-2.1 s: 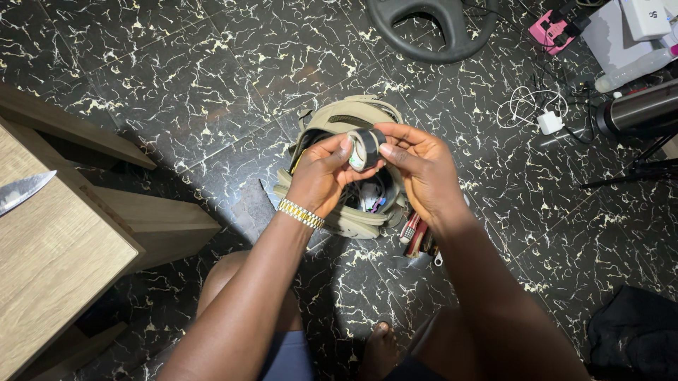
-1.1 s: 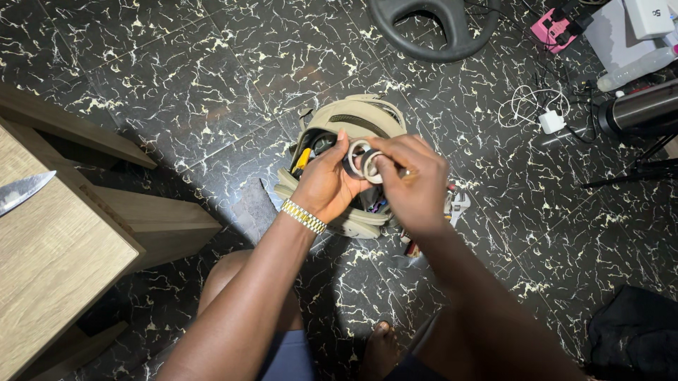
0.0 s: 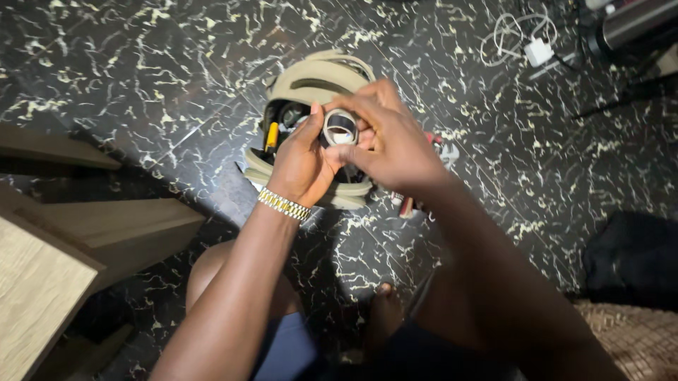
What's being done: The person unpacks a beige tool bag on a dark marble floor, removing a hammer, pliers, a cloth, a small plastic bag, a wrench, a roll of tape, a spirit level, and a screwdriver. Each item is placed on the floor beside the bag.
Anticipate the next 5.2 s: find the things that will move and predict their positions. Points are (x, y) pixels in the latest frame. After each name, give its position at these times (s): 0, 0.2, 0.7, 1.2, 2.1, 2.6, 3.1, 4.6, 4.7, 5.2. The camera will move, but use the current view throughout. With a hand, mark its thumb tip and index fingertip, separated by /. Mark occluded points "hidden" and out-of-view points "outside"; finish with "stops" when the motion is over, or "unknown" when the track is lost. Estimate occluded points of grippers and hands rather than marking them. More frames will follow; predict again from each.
black and white tape rolls: (340, 129) (385, 146) (369, 216) (341, 232) hidden hidden (340, 235) stops
yellow spirit level: (272, 134) (272, 134) (272, 134) (272, 134) (272, 134) (272, 134) (272, 134) (247, 144) (248, 141) (296, 131)
beige tool bag: (312, 129) (312, 129) (312, 129) (312, 129) (311, 149) (309, 153) (309, 141) (292, 146) (292, 145) (295, 164)
left hand: (313, 107)/(349, 108) (354, 123)/(383, 124) (371, 157)/(367, 149) (359, 150)/(356, 143) (359, 233)/(345, 215) (359, 245)/(351, 241) (322, 194)/(310, 198) (321, 221)/(316, 222) (322, 220)/(316, 222) (337, 192)/(316, 204)
right hand: (332, 151)/(337, 102) (359, 173)/(361, 115) (361, 229)/(366, 216) (335, 245)/(347, 223) (354, 174)/(337, 167) (353, 160)/(337, 135) (339, 159)/(318, 142) (256, 157)/(255, 136) (257, 152)/(257, 129) (335, 128)/(332, 92)

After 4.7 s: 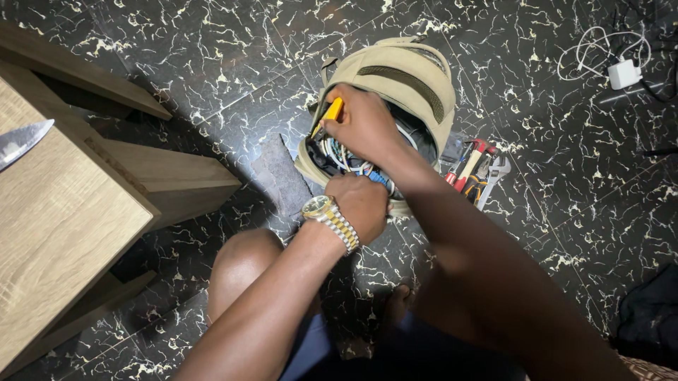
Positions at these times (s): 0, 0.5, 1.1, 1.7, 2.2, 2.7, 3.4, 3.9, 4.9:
yellow spirit level: (333, 110) (416, 106) (409, 95) (375, 116) (391, 98) (430, 115) (506, 71) (486, 141) outside
beige tool bag: (379, 125) (394, 148) (409, 195) (409, 195) (409, 195) (409, 195) (409, 195) (409, 167) (449, 160)
left hand: (377, 209)/(369, 208) (404, 184)/(376, 190) (367, 86)/(372, 85) (362, 82)/(390, 66) (368, 102)/(405, 63) (401, 127)/(401, 114) (414, 194)/(392, 172) (421, 247)/(396, 230) (412, 238)/(390, 220)
right hand: (326, 123)/(330, 99) (437, 116)/(447, 75) (454, 156)/(461, 108) (394, 181)/(405, 133) (396, 184)/(409, 124) (507, 142)/(447, 134) (516, 116)/(509, 80) (500, 166)/(511, 110) (651, 123)/outside

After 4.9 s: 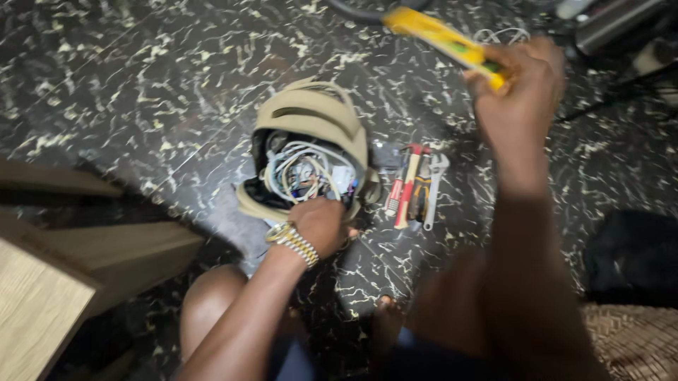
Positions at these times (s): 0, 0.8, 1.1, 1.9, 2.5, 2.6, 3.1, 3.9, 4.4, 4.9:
yellow spirit level: (447, 47) (487, 145) (465, 185) (450, 197) (447, 200) (446, 201) (427, 173) stops
beige tool bag: (307, 157) (323, 151) (330, 149) (337, 145) (331, 148) (328, 150) (304, 165) (294, 160) stops
left hand: (355, 233)/(333, 227) (352, 224)/(343, 220) (354, 228)/(362, 203) (345, 224)/(355, 212) (345, 222)/(355, 215) (345, 225)/(356, 214) (352, 247)/(346, 220) (335, 245)/(331, 227) (339, 245)/(337, 241) (354, 254)/(343, 205)
right hand: (469, 84)/(482, 58) (508, 158)/(503, 155) (465, 204)/(471, 201) (439, 223)/(456, 213) (434, 224)/(450, 213) (435, 223)/(450, 213) (555, 118)/(547, 125) (340, 149)/(331, 143) (332, 149)/(328, 141) (326, 153)/(317, 146)

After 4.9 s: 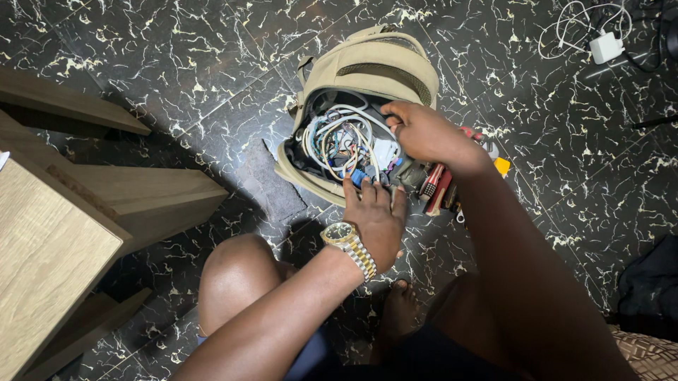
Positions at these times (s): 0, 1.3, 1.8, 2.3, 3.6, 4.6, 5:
beige tool bag: (357, 119) (375, 125) (362, 122) (358, 121) (362, 119) stops
left hand: (396, 241)/(397, 185) (360, 61)/(359, 53) (372, 106)/(379, 88) (371, 98)/(379, 87) (374, 88)/(384, 78) (252, 25)/(261, 35) (320, 52)/(323, 82)
right hand: (394, 122)/(385, 111) (361, 138)/(350, 130) (356, 100)/(345, 87) (371, 96)/(359, 84) (340, 99)/(331, 83) (347, 129)/(345, 109) (353, 125)/(349, 96)

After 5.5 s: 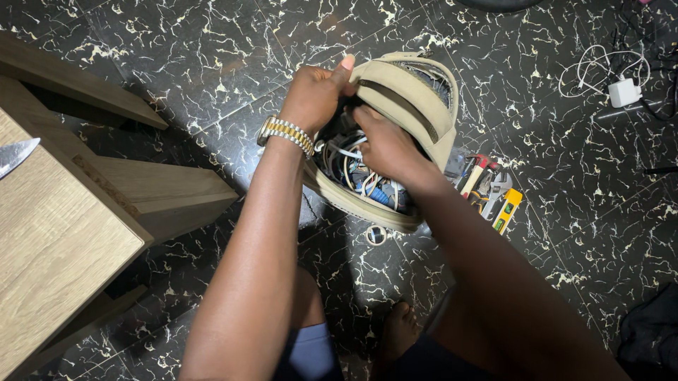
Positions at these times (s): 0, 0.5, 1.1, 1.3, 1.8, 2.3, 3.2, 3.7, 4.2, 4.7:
green-handled screwdriver: hidden hidden (364, 118) (395, 99) (444, 92) (430, 134) (473, 202) hidden hidden hidden
beige tool bag: (381, 141) (382, 140) (380, 139) (373, 140) (434, 167) stops
left hand: (352, 64)/(349, 96) (358, 73)/(351, 100) (360, 74)/(351, 98) (376, 79)/(368, 103) (387, 108)/(377, 133) (385, 124)/(371, 140) (278, 171)/(281, 184) (304, 254)/(306, 243) (287, 262)/(286, 250) (298, 253)/(297, 236)
right hand: (363, 146)/(357, 121) (350, 144)/(329, 122) (372, 121)/(364, 109) (424, 80)/(422, 67) (515, 62)/(506, 58) (438, 153)/(449, 120) (454, 219)/(449, 217) (404, 263)/(402, 267) (403, 275)/(406, 272) (395, 264)/(394, 261)

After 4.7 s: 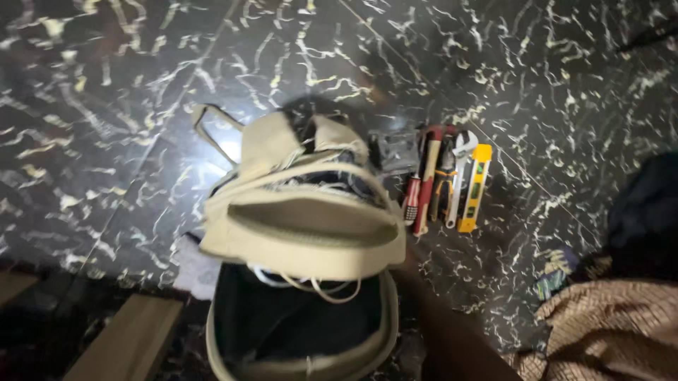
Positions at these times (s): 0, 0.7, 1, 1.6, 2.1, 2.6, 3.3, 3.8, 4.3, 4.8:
green-handled screwdriver: hidden hidden (401, 221) (419, 229) (437, 225) (426, 220) (416, 287) stops
beige tool bag: (303, 243) (303, 243) (303, 243) (303, 243) (303, 243) (303, 243) (303, 243) (303, 243) (303, 243) (200, 173)
left hand: (263, 292)/(255, 273) (296, 270)/(271, 238) (345, 289)/(339, 262) (357, 298)/(358, 278) (362, 301)/(363, 280) (372, 302)/(373, 280) (353, 282)/(373, 274) (320, 360)/(363, 311) (231, 335)/(217, 323) (224, 323)/(226, 318)
right hand: (374, 241)/(373, 237) (380, 224)/(377, 233) (388, 231)/(386, 236) (408, 238)/(416, 231) (417, 231)/(430, 229) (409, 231)/(428, 229) (493, 265)/(466, 229) (449, 343)/(440, 268) (276, 289)/(254, 234) (282, 300)/(256, 291)

